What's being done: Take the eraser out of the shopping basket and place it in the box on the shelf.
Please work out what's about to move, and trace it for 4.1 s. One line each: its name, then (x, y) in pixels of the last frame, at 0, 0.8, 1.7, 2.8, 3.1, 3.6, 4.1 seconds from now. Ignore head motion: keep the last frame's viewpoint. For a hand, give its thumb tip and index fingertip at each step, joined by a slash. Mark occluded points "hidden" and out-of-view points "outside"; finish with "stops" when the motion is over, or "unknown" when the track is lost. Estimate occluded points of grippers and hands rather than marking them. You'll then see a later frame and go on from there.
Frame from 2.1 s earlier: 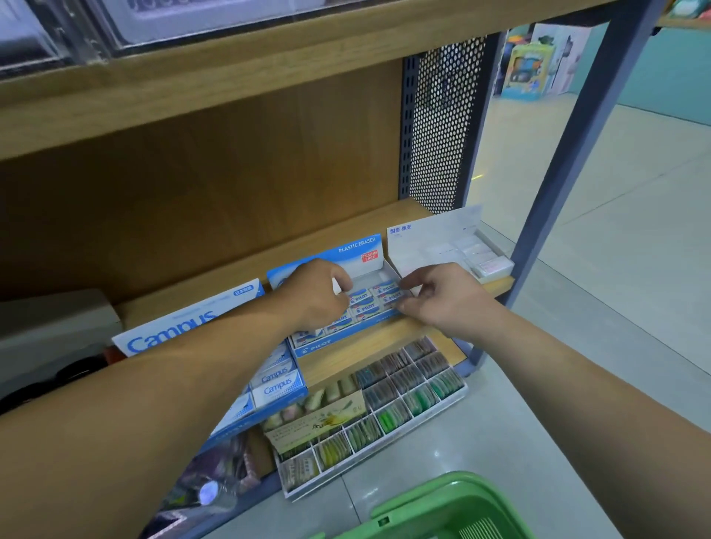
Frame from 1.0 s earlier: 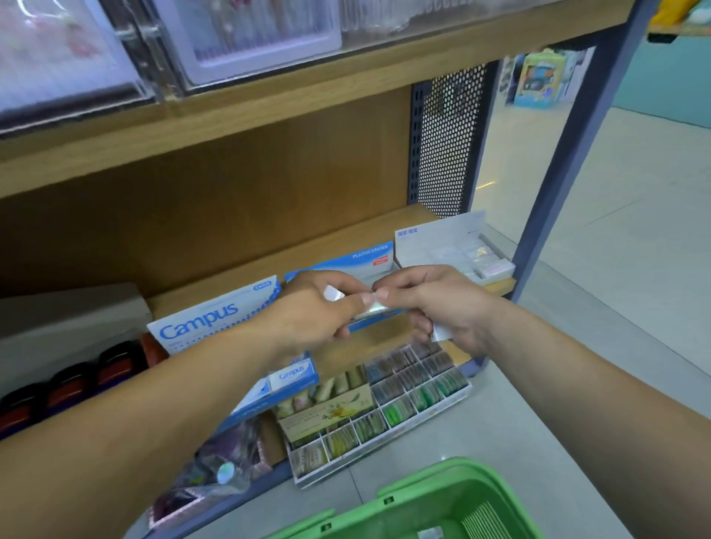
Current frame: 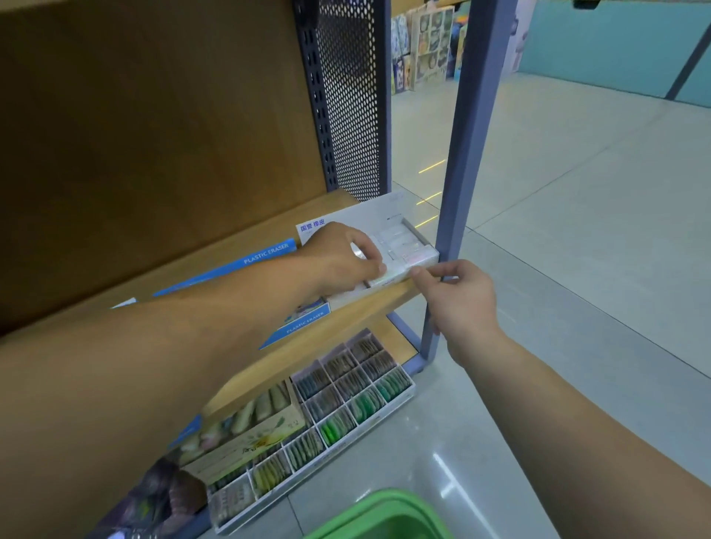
white wrapped eraser: (358, 251) (313, 255) (318, 259) (307, 252) (259, 284) hidden hidden
small blue-white Pilot eraser: hidden hidden hidden hidden (298, 281) (205, 309) (237, 319)
left hand: (388, 260)/(380, 261) (327, 282)/(339, 261) (341, 282)/(342, 273) (327, 278)/(333, 259) (298, 304)/(302, 280) (215, 311)/(198, 309) (235, 319)/(224, 331)
right hand: (417, 264)/(431, 271) (398, 275)/(399, 258) (381, 275)/(385, 259) (367, 282)/(388, 303) (301, 294)/(311, 299) (288, 305)/(300, 296) (289, 297)/(297, 291)

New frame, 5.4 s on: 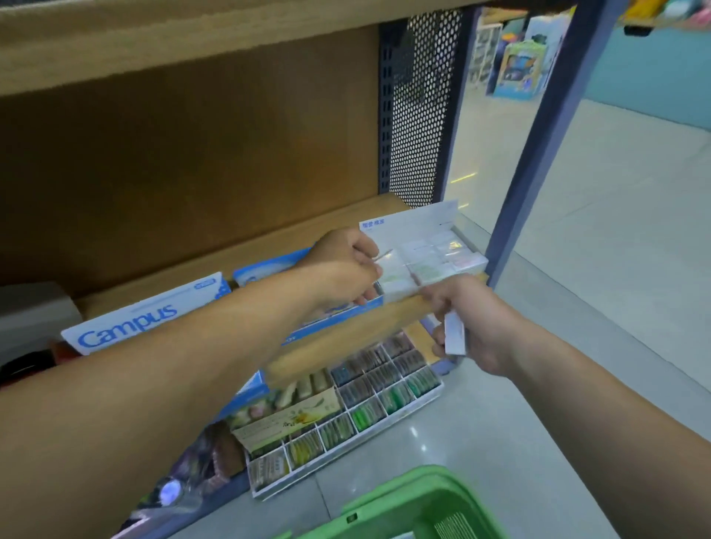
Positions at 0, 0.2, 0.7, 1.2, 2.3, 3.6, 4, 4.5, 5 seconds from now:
white wrapped eraser: (386, 261) (402, 274) hidden hidden hidden hidden hidden hidden hidden
white wrapped eraser: (454, 333) (457, 335) (442, 310) (396, 294) hidden hidden hidden hidden hidden
small blue-white Pilot eraser: hidden hidden hidden hidden (428, 283) (305, 288) (266, 283) (275, 313) hidden
left hand: (377, 267)/(376, 257) (399, 272)/(397, 266) (404, 280)/(397, 281) (410, 312)/(399, 286) (396, 267)/(392, 268) (291, 289)/(294, 272) (269, 278)/(270, 268) (276, 302)/(275, 304) (258, 309)/(269, 297)
right hand: (431, 312)/(422, 304) (451, 326)/(429, 297) (422, 292)/(435, 278) (380, 280)/(386, 267) (432, 286)/(436, 285) (332, 289)/(339, 280) (273, 297)/(282, 303) (304, 319)/(327, 293) (301, 328)/(321, 297)

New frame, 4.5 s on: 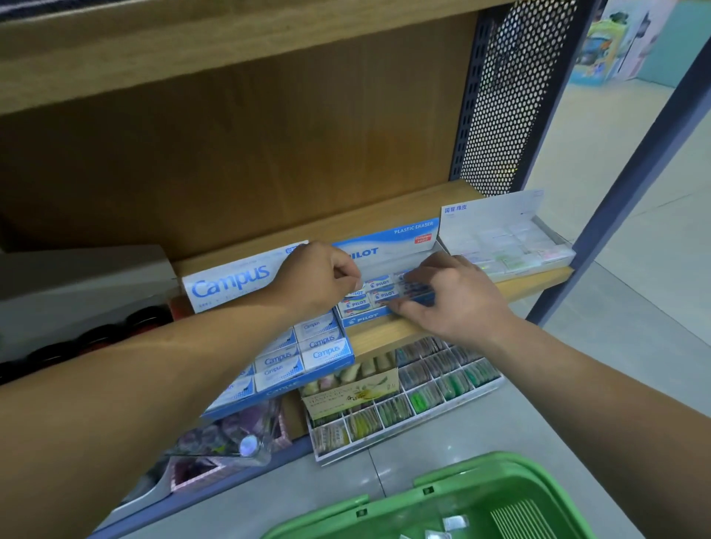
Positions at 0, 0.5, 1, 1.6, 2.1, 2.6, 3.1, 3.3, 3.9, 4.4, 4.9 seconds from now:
left hand: (358, 280)/(356, 282) (345, 285)/(353, 274) outside outside outside outside outside outside outside outside outside/(333, 518)
right hand: (389, 298)/(406, 275) (390, 306)/(405, 278) outside outside outside outside outside outside outside outside/(426, 531) (387, 515)/(372, 468)

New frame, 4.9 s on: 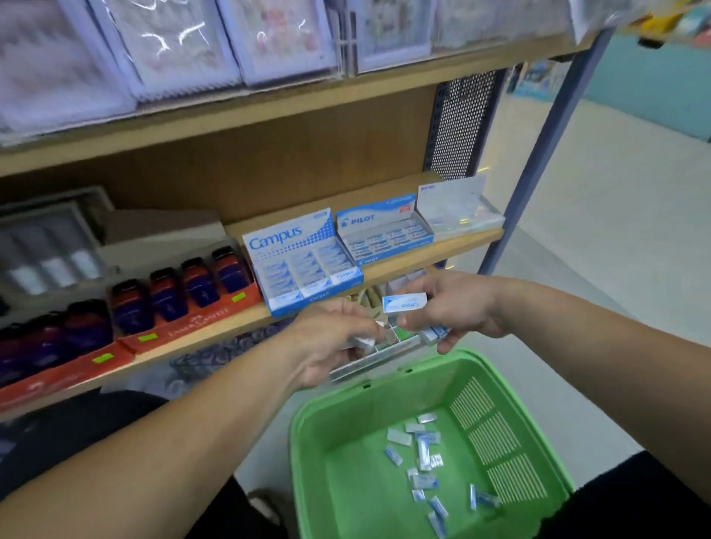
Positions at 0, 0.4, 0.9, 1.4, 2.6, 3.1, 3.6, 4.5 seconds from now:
blue-white Campus eraser: (404, 302) (343, 264) (332, 228) (325, 227) hidden hidden hidden hidden
small blue-white Pilot eraser: (362, 342) (303, 286) (299, 255) (309, 246) (327, 257) (326, 249) (349, 232) (361, 232)
white wrapped eraser: hidden hidden hidden hidden hidden hidden (327, 250) (329, 231)
handful of blue-white erasers: (434, 333) (357, 289) (335, 247) (353, 247) (361, 246) (363, 246) (376, 217) (387, 230)
left hand: (384, 341)/(369, 322) (320, 282)/(327, 263) (313, 242)/(311, 238) (322, 231)/(314, 230) (334, 234)/(334, 241) (325, 224)/(331, 225) (346, 235)/(345, 243) (351, 227)/(355, 219)
right hand: (395, 322)/(385, 309) (337, 285)/(328, 279) (327, 248)/(322, 243) (345, 249)/(333, 244) (349, 275)/(338, 259) (332, 248)/(341, 256) (353, 223)/(356, 219) (363, 224)/(360, 231)

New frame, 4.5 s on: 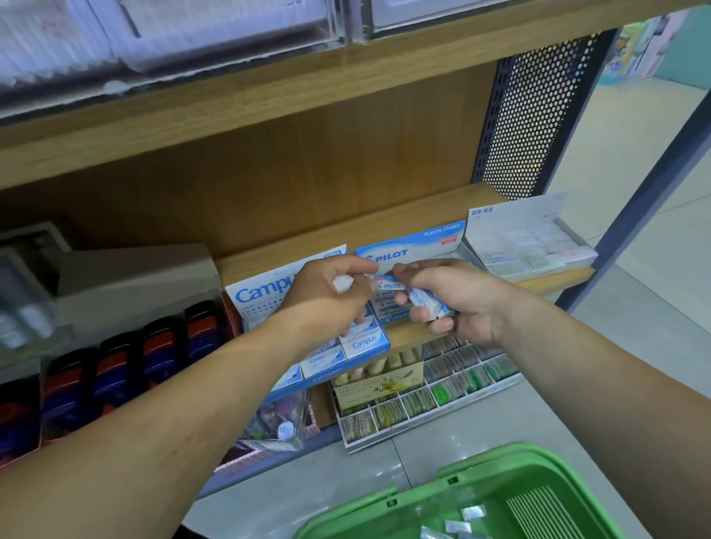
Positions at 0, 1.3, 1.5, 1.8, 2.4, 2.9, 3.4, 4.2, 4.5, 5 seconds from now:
small blue-white Pilot eraser: hidden hidden hidden (347, 294) (370, 276) (402, 273) (405, 268) (456, 379) (478, 427) (478, 427)
white wrapped eraser: (342, 283) hidden hidden hidden (334, 275) (368, 276) (387, 252) (394, 279) (448, 335) (467, 398)
handful of blue-white erasers: (428, 302) hidden hidden (429, 305) (407, 297) (444, 290) (455, 283) (484, 304) (510, 364) hidden
left hand: (374, 279)/(379, 266) (366, 277)/(369, 287) (365, 276)/(373, 288) (352, 279)/(369, 271) (349, 288)/(351, 268) (395, 282)/(389, 270) (410, 262)/(405, 247) (417, 281)/(414, 273) (473, 347)/(470, 348) (481, 409)/(484, 413)
right hand: (391, 273)/(387, 281) (417, 278)/(402, 263) (406, 280)/(400, 252) (396, 276)/(389, 259) (369, 268)/(375, 270) (402, 271)/(404, 260) (415, 251)/(416, 253) (453, 283)/(451, 280) (470, 348)/(464, 338) (516, 426)/(536, 435)

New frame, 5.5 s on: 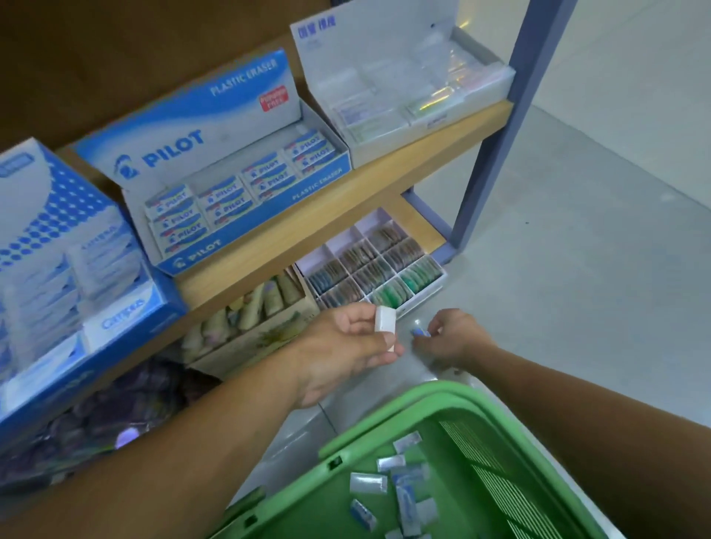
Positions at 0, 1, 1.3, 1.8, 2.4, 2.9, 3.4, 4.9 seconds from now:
small blue-white Pilot eraser: (420, 332) (289, 231) (221, 178) hidden hidden hidden hidden hidden
white wrapped eraser: (384, 325) (67, 224) (70, 198) (126, 174) (240, 149) (361, 89) (366, 93) hidden
handful of blue-white erasers: hidden hidden hidden hidden (395, 64) hidden hidden (365, 153)
left hand: (390, 343)/(392, 325) (57, 205)/(61, 213) (46, 179)/(53, 185) (91, 158)/(95, 151) (212, 144)/(207, 129) (344, 91)/(341, 76) (349, 79)/(352, 95) (289, 73)/(304, 34)
right hand: (417, 337)/(433, 339) (208, 175)/(201, 166) (191, 166)/(187, 165) (209, 172)/(205, 178) (322, 108)/(355, 106) (452, 98)/(456, 82) (446, 94)/(447, 74) (286, 97)/(291, 110)

